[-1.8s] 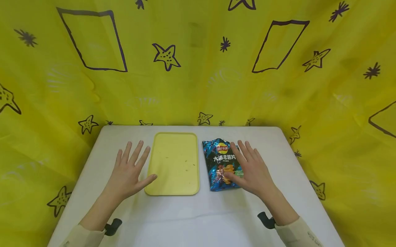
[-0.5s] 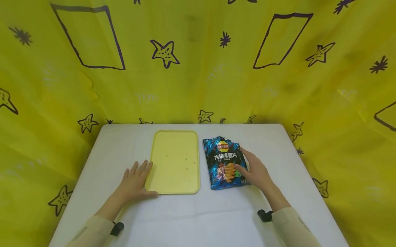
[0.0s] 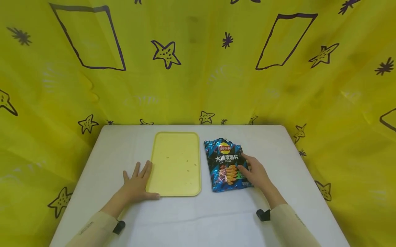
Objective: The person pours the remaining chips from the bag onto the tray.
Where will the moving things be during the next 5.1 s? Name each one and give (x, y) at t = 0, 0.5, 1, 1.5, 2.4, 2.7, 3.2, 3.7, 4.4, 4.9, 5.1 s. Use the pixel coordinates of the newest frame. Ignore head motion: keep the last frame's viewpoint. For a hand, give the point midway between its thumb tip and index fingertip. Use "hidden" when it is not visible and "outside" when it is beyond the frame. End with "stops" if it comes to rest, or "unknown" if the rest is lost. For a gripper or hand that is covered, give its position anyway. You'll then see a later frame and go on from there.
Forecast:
blue Lay's chip bag: (225, 164) (226, 164) (225, 164) (223, 163) (220, 158) (217, 154) (211, 155) (209, 153) (206, 150) (203, 150) (201, 147)
right hand: (243, 160) (246, 159) (246, 158) (245, 155) (238, 146) (232, 144) (217, 144) (212, 144) (205, 139) (198, 138) (197, 137)

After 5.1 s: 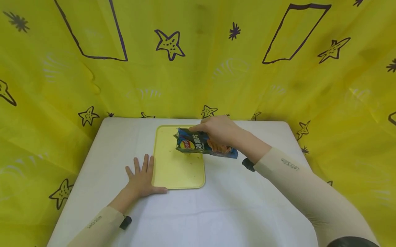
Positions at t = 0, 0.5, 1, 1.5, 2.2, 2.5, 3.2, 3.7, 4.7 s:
blue Lay's chip bag: (205, 143) (202, 146) (201, 145) (195, 145) (190, 147) (187, 144) (187, 145) (184, 142) (183, 144)
right hand: (201, 132) (199, 133) (196, 135) (194, 138) (186, 141) (183, 142) (181, 141) (180, 139) (178, 140)

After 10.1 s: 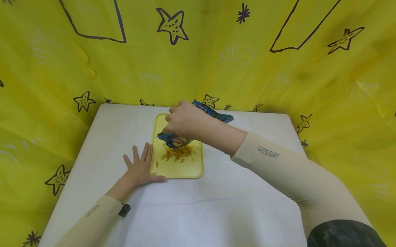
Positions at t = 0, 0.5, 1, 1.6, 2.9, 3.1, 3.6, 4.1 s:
blue Lay's chip bag: (180, 139) (180, 139) (181, 137) (184, 137) (199, 126) (206, 127) (220, 136) (238, 136)
right hand: (175, 133) (177, 133) (178, 132) (179, 131) (198, 115) (219, 111) (250, 127) (264, 138)

